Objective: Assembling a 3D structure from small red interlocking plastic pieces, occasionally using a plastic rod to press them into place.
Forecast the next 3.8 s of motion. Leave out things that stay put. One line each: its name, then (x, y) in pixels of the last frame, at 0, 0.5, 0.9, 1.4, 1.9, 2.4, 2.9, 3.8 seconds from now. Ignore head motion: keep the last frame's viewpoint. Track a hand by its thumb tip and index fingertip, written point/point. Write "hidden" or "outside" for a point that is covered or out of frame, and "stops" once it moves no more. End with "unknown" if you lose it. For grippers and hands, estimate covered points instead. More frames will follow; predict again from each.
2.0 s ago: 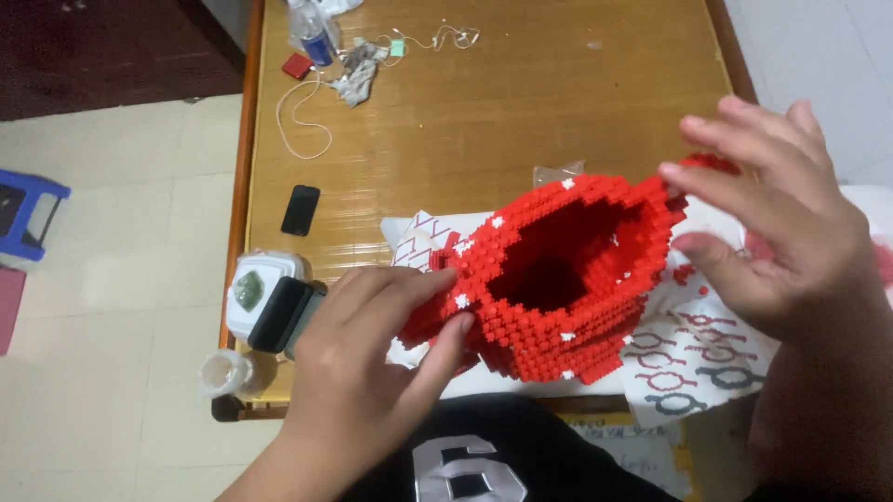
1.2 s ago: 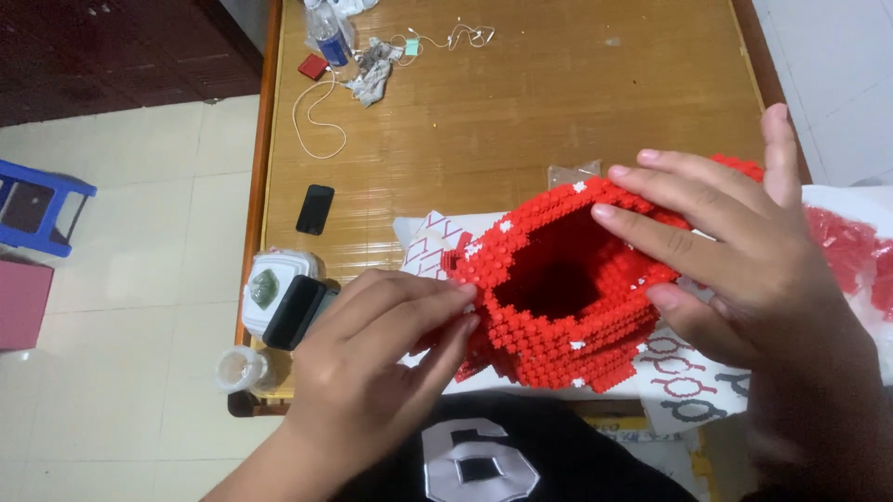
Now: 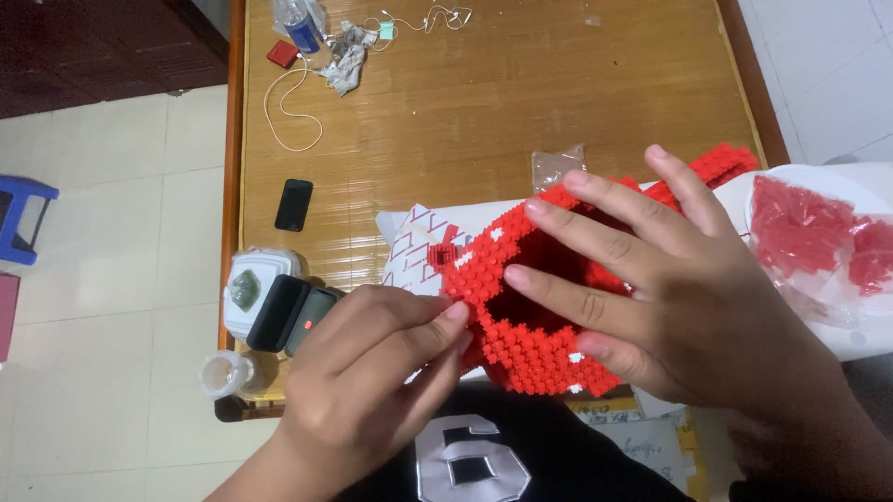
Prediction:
large hollow red block sculpture: (541, 296) (540, 296) (536, 299) (562, 299) stops
thin red block ring with two arms: (551, 272) (546, 272) (540, 271) (543, 273) (555, 261) (563, 271) (560, 267) (583, 262)
left hand: (467, 335)/(456, 316) (464, 347)/(431, 319) (452, 341)/(425, 318) (437, 346)/(421, 326) (444, 345)/(427, 310) (430, 315)/(413, 275) (403, 324)/(388, 278) (425, 322)/(409, 282)
right hand: (580, 349)/(510, 277) (590, 346)/(514, 276) (583, 358)/(543, 237) (769, 302)/(778, 219) (809, 160)/(693, 145) (795, 226)/(725, 192) (768, 218)/(751, 177) (784, 223)/(755, 189)

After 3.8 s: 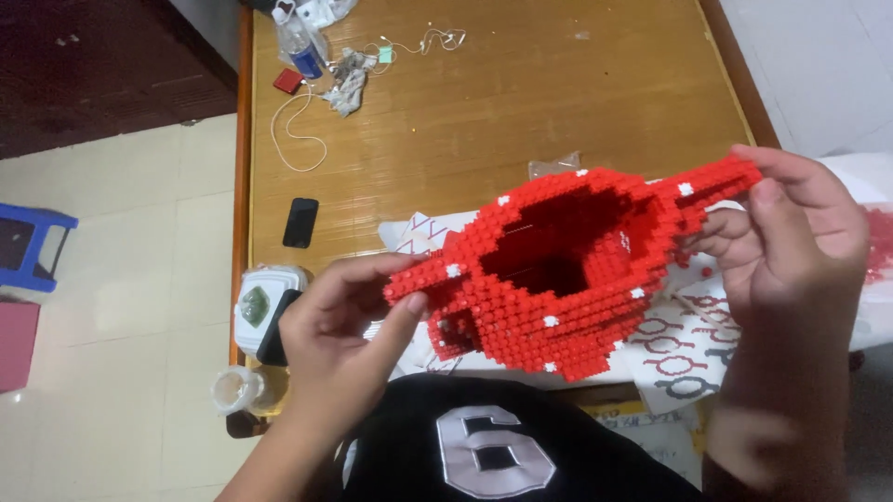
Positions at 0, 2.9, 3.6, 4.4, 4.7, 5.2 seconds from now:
thin red block ring with two arms: (569, 240) (542, 224) (443, 203) (434, 231) (437, 226) (439, 225)
small red block piece: hidden hidden outside (526, 484) (528, 482) (532, 476)
left hand: (422, 300)/(407, 264) (410, 294)/(423, 244) (463, 427)/(461, 415) (504, 455)/(486, 460) (508, 458)/(490, 454) (509, 454)/(489, 441)
right hand: (759, 194)/(730, 166) (801, 350)/(804, 346) outside outside/(539, 492) (534, 501)/(544, 484) (534, 490)/(544, 483)

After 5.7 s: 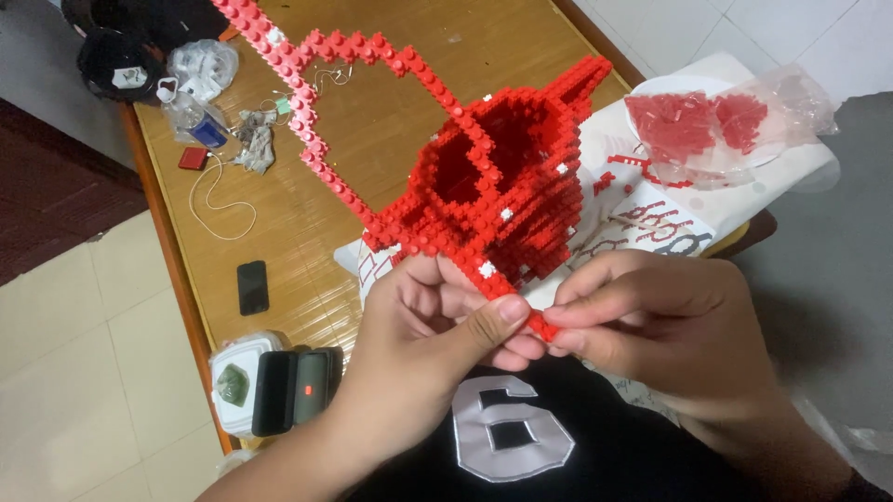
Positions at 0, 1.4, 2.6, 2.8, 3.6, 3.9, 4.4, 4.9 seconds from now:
thin red block ring with two arms: (395, 146) (401, 149) (397, 146) (398, 155) (365, 185) (362, 185) (544, 240) (579, 202)
small red block piece: (547, 329) (544, 341) (544, 347) (534, 355) (507, 376) (499, 379) (394, 486) hidden
left hand: (520, 310)/(505, 314) (524, 321)/(502, 326) (530, 332)/(515, 339) (511, 338)/(499, 328) (475, 360)/(453, 356) (471, 366)/(452, 364) (425, 439)/(466, 393) (422, 311)/(474, 245)
right hand: (553, 343)/(557, 328) (552, 351)/(560, 342) (550, 358)/(607, 338) (539, 363)/(568, 335) (515, 379)/(518, 382) (509, 384)/(512, 387) (612, 376)/(582, 397) (735, 195)/(731, 129)

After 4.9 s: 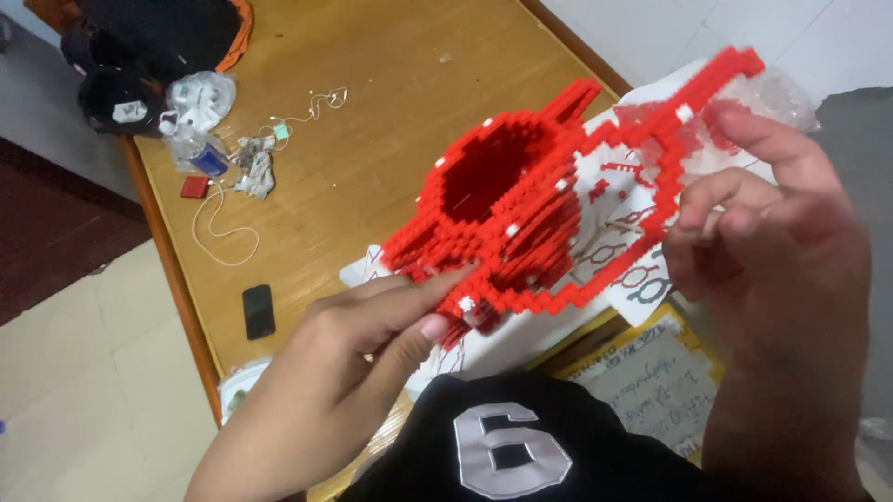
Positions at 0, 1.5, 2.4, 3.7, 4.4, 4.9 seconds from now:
large hollow red block sculpture: (500, 209) (500, 209) (500, 209) (540, 211) (525, 193) (534, 215)
thin red block ring with two arms: (579, 216) (514, 195) (500, 177) (554, 190) (555, 166) (573, 183)
left hand: (442, 324)/(485, 260) (399, 242)/(426, 214) (415, 253)/(409, 213) (447, 178)/(459, 151) (453, 132)/(468, 119) (466, 155)/(479, 152)
right hand: (719, 203)/(712, 141) (678, 106)/(676, 72) (583, 79)/(580, 65) (702, 195)/(709, 174) (686, 186)/(696, 175) (711, 204)/(712, 200)

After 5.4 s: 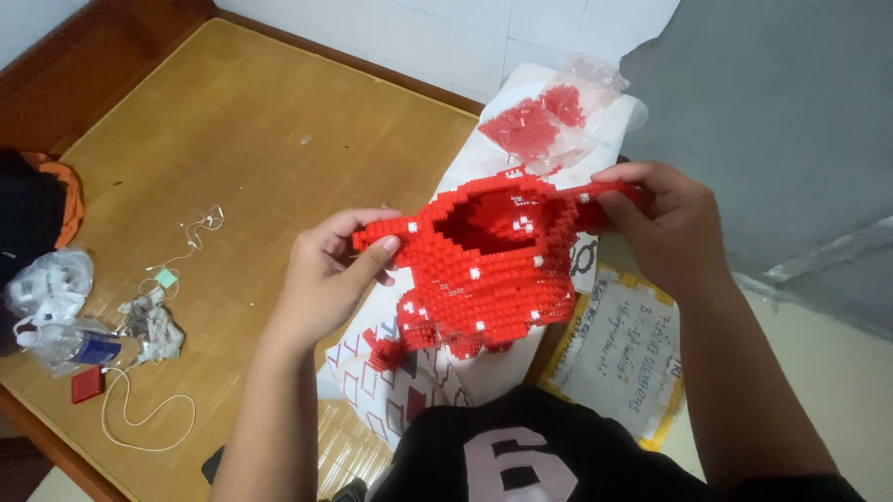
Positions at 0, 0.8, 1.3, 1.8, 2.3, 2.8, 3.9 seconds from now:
large hollow red block sculpture: (488, 265) (506, 303) (510, 314) (510, 336) stops
left hand: (396, 242)/(403, 220) (402, 238)/(403, 214) (397, 240)/(399, 211) (401, 249)/(370, 188) (468, 261)/(463, 192) (364, 269)/(349, 217) (348, 255)/(352, 230)
right hand: (601, 192)/(601, 184) (611, 189)/(605, 175) (606, 191)/(600, 177) (615, 193)/(608, 169) (553, 233)/(530, 187) (550, 239)/(528, 195) (631, 194)/(622, 170)

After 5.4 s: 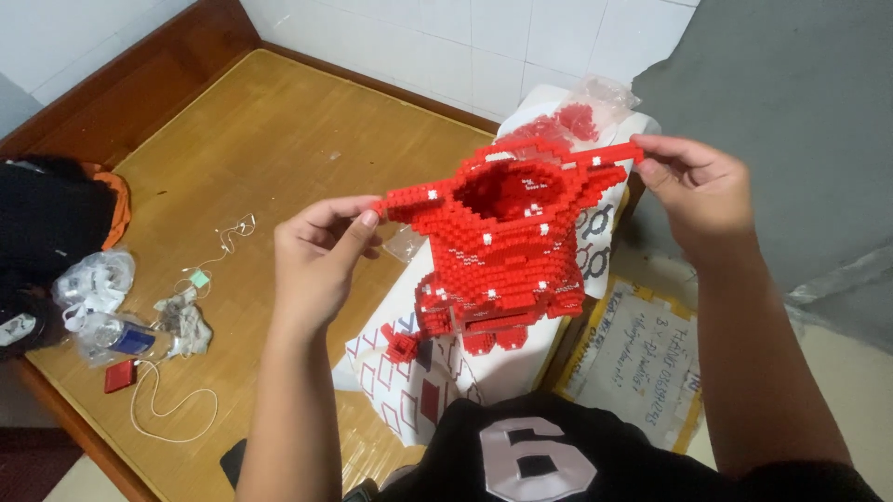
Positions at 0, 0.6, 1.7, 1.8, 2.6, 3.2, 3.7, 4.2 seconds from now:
thin red block ring with two arms: (511, 181) (492, 246) (400, 366) (406, 366) (397, 360) (387, 347) (424, 338) (525, 286)
small red block piece: hidden (628, 240) (541, 321) (545, 332) (578, 306) (548, 334) (597, 288) (677, 256)
left hand: (371, 214)/(378, 204) (373, 248)/(374, 216) (545, 330)/(518, 334) (555, 345)/(523, 355) (546, 364)/(542, 335) (515, 334)/(539, 258) (568, 324)/(556, 284) (588, 309)/(576, 308)
right hand: (641, 164)/(638, 143) (631, 249)/(633, 241) (547, 312)/(545, 316) (550, 316)/(544, 329) (588, 307)/(571, 301) (550, 354)/(541, 355) (605, 296)/(599, 290) (689, 254)/(680, 254)

